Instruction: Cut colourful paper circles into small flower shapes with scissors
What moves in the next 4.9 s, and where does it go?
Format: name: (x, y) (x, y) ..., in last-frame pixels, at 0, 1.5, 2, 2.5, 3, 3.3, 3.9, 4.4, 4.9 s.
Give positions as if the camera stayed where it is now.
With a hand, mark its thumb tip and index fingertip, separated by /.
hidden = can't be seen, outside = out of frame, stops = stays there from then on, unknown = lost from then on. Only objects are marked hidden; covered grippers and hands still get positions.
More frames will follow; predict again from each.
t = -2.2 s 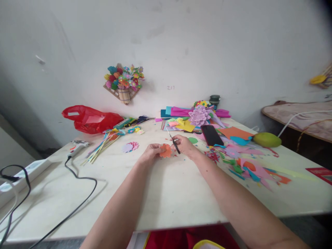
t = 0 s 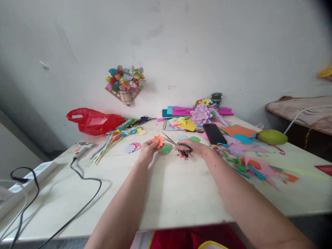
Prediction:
orange paper flower: (158, 142) (162, 144) (162, 144) (162, 143) (162, 143) (163, 145) (167, 147) (168, 149) (168, 149)
left hand: (160, 141)/(160, 141) (165, 143)/(164, 144) (165, 143)/(165, 144) (164, 142)/(164, 143) (164, 142)/(164, 144) (165, 143)/(165, 146) (168, 145)/(169, 149) (170, 148)/(171, 151) (170, 148)/(171, 151)
right hand: (175, 149)/(179, 152) (174, 151)/(178, 154) (174, 152)/(178, 154) (174, 151)/(178, 154) (174, 143)/(177, 146) (178, 148)/(181, 145) (173, 141)/(173, 145) (173, 145)/(172, 146) (173, 145)/(172, 147)

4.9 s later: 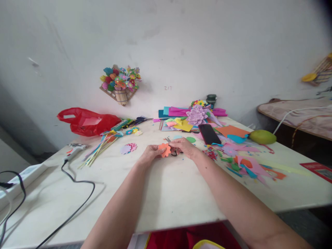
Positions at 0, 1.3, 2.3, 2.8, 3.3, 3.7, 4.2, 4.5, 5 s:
orange paper flower: (164, 150) (165, 150) (165, 150) (165, 150) (165, 150) (165, 149) (165, 149) (166, 144) (183, 138)
right hand: (169, 145)/(168, 147) (169, 145)/(168, 148) (169, 146)/(168, 148) (169, 146)/(168, 148) (169, 146)/(168, 147) (170, 146)/(171, 144) (168, 146)/(168, 148) (168, 143)/(170, 145) (187, 137)/(187, 137)

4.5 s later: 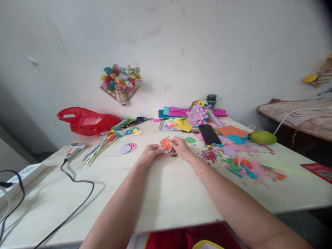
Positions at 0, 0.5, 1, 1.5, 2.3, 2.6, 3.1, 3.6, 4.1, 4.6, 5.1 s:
black-handled scissors: (172, 149) (172, 149) (172, 147) (174, 140) (171, 139) (171, 139) (174, 139) (173, 138) (171, 139) (173, 139) (168, 145)
orange paper flower: (166, 144) (183, 138) (184, 141) (187, 144) stops
light blue paper flower: (161, 149) (163, 145) (160, 142) (158, 140) (161, 141) (161, 141) (159, 141) (163, 144) (162, 145) (160, 144) (155, 141)
left hand: (166, 149)/(164, 151) (164, 147)/(163, 150) (162, 143)/(159, 146) (159, 143)/(158, 143) (162, 143)/(161, 144) (162, 144)/(161, 144) (160, 143)/(158, 144) (163, 146)/(161, 147) (165, 147)/(165, 148) (163, 145)/(163, 145) (160, 143)/(159, 142)
right hand: (168, 143)/(170, 145) (187, 137)/(187, 137) (174, 151)/(174, 146) (172, 143)/(172, 140) (166, 145)/(169, 138) (167, 146)/(169, 138) (171, 143)/(172, 138) (168, 142)/(170, 136) (169, 145)/(168, 138) (170, 143)/(171, 140) (166, 147)/(169, 151)

